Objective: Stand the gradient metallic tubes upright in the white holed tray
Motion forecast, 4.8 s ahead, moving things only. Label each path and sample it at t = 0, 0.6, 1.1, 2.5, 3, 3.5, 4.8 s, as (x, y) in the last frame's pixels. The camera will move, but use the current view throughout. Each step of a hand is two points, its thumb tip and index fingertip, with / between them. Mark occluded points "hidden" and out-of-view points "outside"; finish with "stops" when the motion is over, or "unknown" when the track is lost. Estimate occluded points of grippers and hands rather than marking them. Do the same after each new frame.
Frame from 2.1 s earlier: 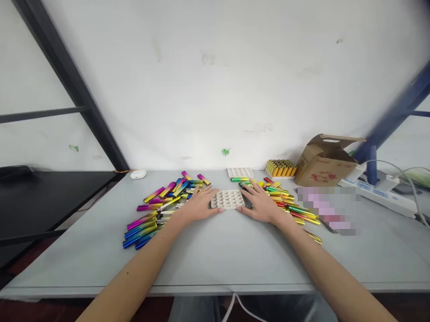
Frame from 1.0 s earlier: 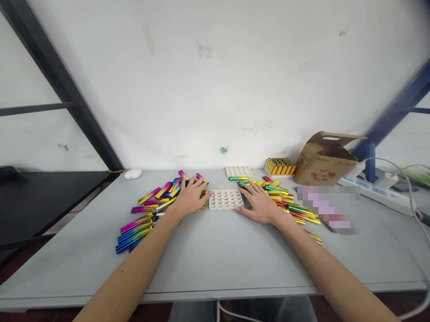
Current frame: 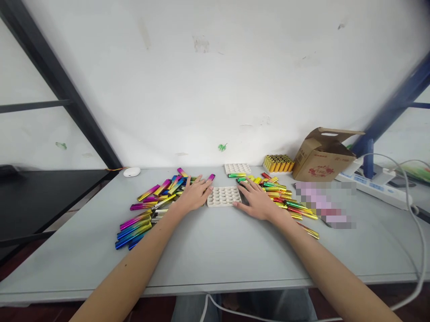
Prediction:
magenta-gold gradient tube: (210, 180) (212, 182) (210, 173) (201, 181) (203, 183) (204, 182) (209, 183)
left hand: (212, 188)/(214, 183) (212, 185)/(214, 193) (210, 178)/(205, 169) (202, 174)/(201, 185) (205, 176)/(204, 186) (207, 172)/(210, 181) (213, 181)/(216, 179)
right hand: (234, 204)/(236, 187) (234, 204)/(236, 187) (235, 199)/(234, 187) (237, 196)/(234, 186) (236, 196)/(234, 187) (237, 196)/(234, 187) (233, 203)/(229, 194)

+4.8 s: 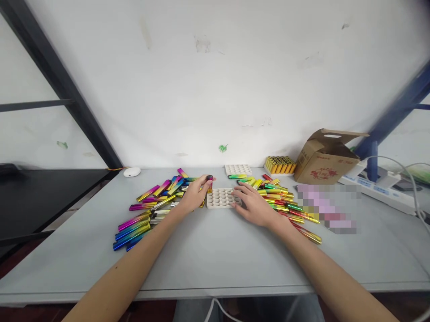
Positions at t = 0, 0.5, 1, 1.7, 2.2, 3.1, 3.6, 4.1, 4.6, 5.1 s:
magenta-gold gradient tube: (182, 173) (182, 173) (182, 173) (182, 173) (182, 173) (182, 173) (183, 172) (191, 173) (194, 176) (192, 177)
left hand: (214, 182)/(217, 180) (212, 180)/(216, 181) (210, 178)/(213, 181) (206, 180)/(206, 175) (192, 182)/(195, 178) (194, 181)/(191, 180) (192, 180)/(192, 180) (192, 179)/(194, 180) (192, 179)/(195, 181) (192, 179)/(193, 184)

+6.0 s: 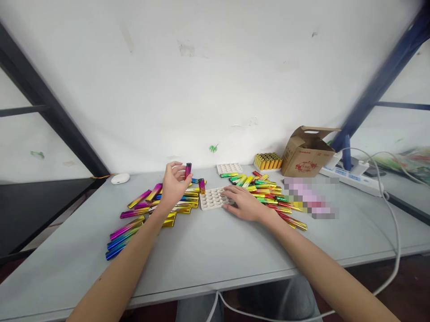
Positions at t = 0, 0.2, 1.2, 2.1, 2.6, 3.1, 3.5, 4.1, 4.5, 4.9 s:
magenta-gold gradient tube: (187, 171) (187, 172) (186, 177) (187, 175) (206, 183) stops
left hand: (193, 175)/(184, 164) (193, 170)/(191, 166) (186, 172)/(187, 181) (187, 167)/(194, 172) (207, 184)/(207, 177) (209, 187)/(211, 180) (212, 187)/(205, 171) (212, 187)/(207, 177) (211, 187)/(204, 171) (176, 181)/(176, 188)

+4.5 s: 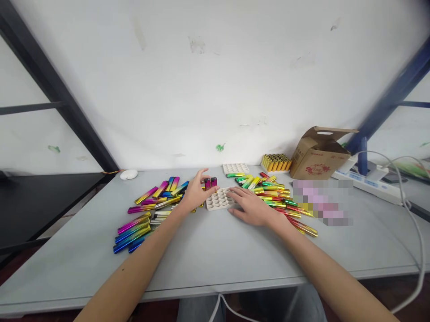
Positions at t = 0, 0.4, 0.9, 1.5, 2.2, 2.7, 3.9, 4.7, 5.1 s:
magenta-gold gradient tube: (170, 183) (175, 181) (180, 179) (182, 181) (186, 180) (186, 174) (190, 175) (193, 178) (195, 179)
left hand: (217, 186)/(210, 169) (182, 178)/(182, 186) (182, 181)/(185, 178) (184, 182)/(189, 179) (188, 183)/(192, 179) (189, 169)/(188, 163) (188, 165)/(191, 178) (194, 170)/(195, 178) (196, 171)/(198, 179)

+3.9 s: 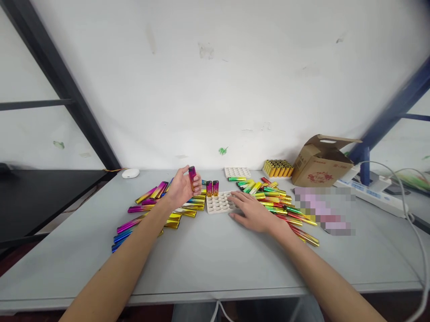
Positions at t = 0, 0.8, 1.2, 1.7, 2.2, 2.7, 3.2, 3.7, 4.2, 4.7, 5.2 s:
magenta-gold gradient tube: (193, 177) (195, 180) (197, 181) (187, 171) (215, 190) (221, 191) (220, 190) (215, 188) (218, 185) stops
left hand: (191, 166)/(193, 179) (196, 172)/(197, 180) (198, 173)/(200, 182) (190, 163)/(193, 169) (224, 193)/(228, 187) (223, 193)/(227, 188) (223, 192)/(225, 184) (221, 191)/(220, 179) (224, 190)/(220, 187) (222, 190)/(218, 174) (164, 186)/(159, 184)

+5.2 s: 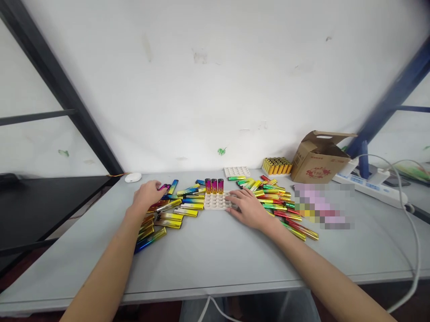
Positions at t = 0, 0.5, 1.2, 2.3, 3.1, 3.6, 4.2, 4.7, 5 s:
magenta-gold gradient tube: (163, 187) (164, 182) (205, 193) (199, 192) (201, 192) (215, 209) (236, 171) (228, 185) (227, 186)
left hand: (166, 188)/(161, 187) (164, 182)/(165, 182) (213, 194)/(214, 186) (199, 185)/(201, 192) (198, 181)/(205, 192) (210, 186)/(225, 215) (188, 174)/(201, 186) (185, 179)/(186, 175) (179, 185)/(180, 179)
right hand: (228, 208)/(225, 200) (230, 209)/(225, 199) (230, 206)/(226, 199) (232, 207)/(225, 202) (231, 208)/(226, 202) (222, 209)/(218, 198) (238, 167)/(238, 167) (227, 186)/(226, 181) (227, 189)/(225, 179)

